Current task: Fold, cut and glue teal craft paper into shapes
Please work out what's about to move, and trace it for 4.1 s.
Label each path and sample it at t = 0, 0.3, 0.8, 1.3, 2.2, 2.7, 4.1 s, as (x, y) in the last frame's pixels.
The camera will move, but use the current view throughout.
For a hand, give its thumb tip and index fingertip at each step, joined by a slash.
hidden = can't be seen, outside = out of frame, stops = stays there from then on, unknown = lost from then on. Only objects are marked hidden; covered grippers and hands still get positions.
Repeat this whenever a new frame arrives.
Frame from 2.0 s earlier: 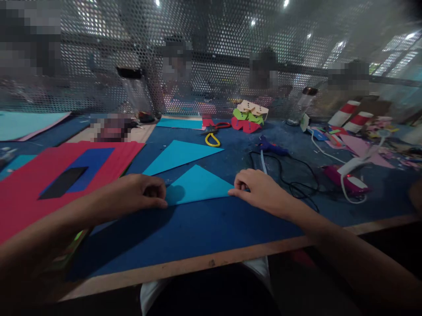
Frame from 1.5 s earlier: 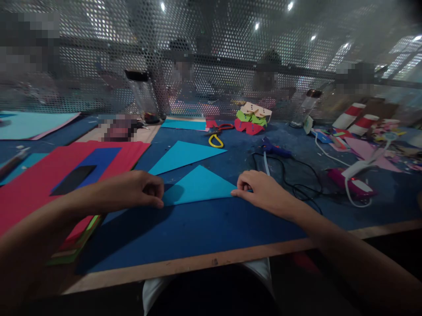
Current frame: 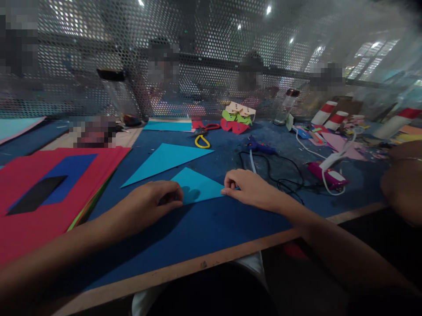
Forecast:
left hand: (184, 202)/(181, 204) (182, 201)/(193, 201) (178, 206)/(201, 204) stops
right hand: (223, 191)/(229, 191) (226, 190)/(228, 191) (232, 189)/(229, 191) (240, 187)/(228, 191) (207, 195)/(206, 196) (206, 197)/(206, 197) (219, 195)/(220, 196)

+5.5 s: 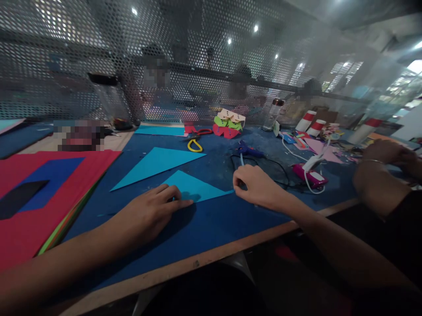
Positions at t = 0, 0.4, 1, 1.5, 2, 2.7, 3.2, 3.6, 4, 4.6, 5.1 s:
teal paper triangle: (186, 188) (181, 185) (181, 183) (179, 180) (181, 184) (179, 189) (179, 190) stops
left hand: (173, 206)/(195, 204) (172, 206)/(194, 204) (181, 202)/(187, 203) (181, 203)/(185, 204) (178, 203)/(181, 206) (167, 205)/(167, 209) (164, 206)/(165, 210) (162, 207)/(160, 211) (151, 210)/(150, 213) (131, 215)/(127, 216) (110, 218)/(109, 221)
right hand: (238, 186)/(239, 188) (196, 196)/(196, 197) (196, 199)/(196, 200) stops

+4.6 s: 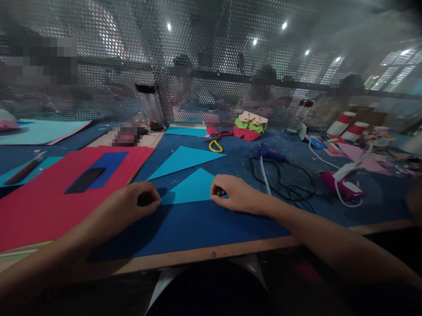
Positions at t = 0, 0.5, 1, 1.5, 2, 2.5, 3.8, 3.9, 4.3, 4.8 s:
left hand: (161, 202)/(157, 203) (145, 202)/(144, 205) (185, 199)/(185, 201) (188, 201)/(189, 201) (187, 199)/(190, 202) (188, 198)/(187, 202) (189, 195)/(185, 198) (189, 195)/(184, 198) (189, 196)/(183, 198) (187, 196)/(180, 198)

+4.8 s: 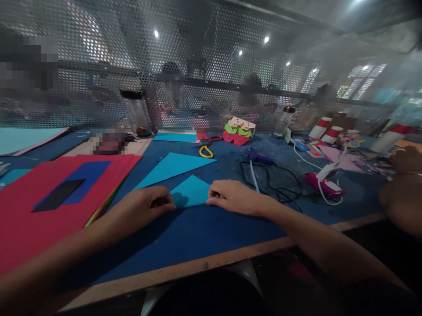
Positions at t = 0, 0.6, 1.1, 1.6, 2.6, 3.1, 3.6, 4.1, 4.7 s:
left hand: (177, 205)/(170, 208) (177, 204)/(169, 207) (175, 205)/(168, 207) (175, 205)/(168, 207) (174, 205)/(165, 207) (174, 205)/(167, 207) (191, 205)/(186, 207) (194, 202)/(187, 203) (189, 202)/(188, 204)
right hand: (207, 203)/(213, 202) (216, 200)/(223, 201) (224, 198)/(230, 200) (225, 198)/(232, 201) (227, 197)/(233, 199) (226, 198)/(233, 200) (226, 198)/(234, 200) (227, 198)/(236, 199) (228, 198)/(239, 198)

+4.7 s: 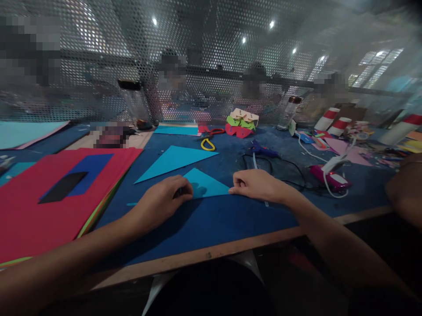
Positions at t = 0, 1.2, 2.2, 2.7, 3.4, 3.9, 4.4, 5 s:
right hand: (230, 191)/(242, 191) (205, 191)/(206, 193) (217, 193)/(217, 194) (236, 191)/(236, 192) (226, 181)/(226, 183) (210, 194)/(210, 194) stops

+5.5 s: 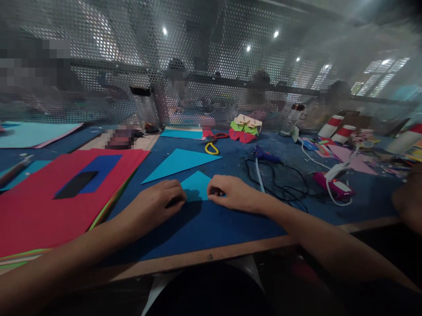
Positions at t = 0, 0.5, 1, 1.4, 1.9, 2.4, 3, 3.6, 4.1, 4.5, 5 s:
left hand: (183, 199)/(184, 203) (174, 201)/(176, 205) (168, 202)/(171, 205) (161, 204)/(164, 206) (154, 206)/(156, 207) (145, 208)/(148, 208) (153, 204)/(158, 201) (190, 199)/(193, 201) (190, 199)/(193, 202) (188, 200)/(190, 201) (186, 199)/(187, 202)

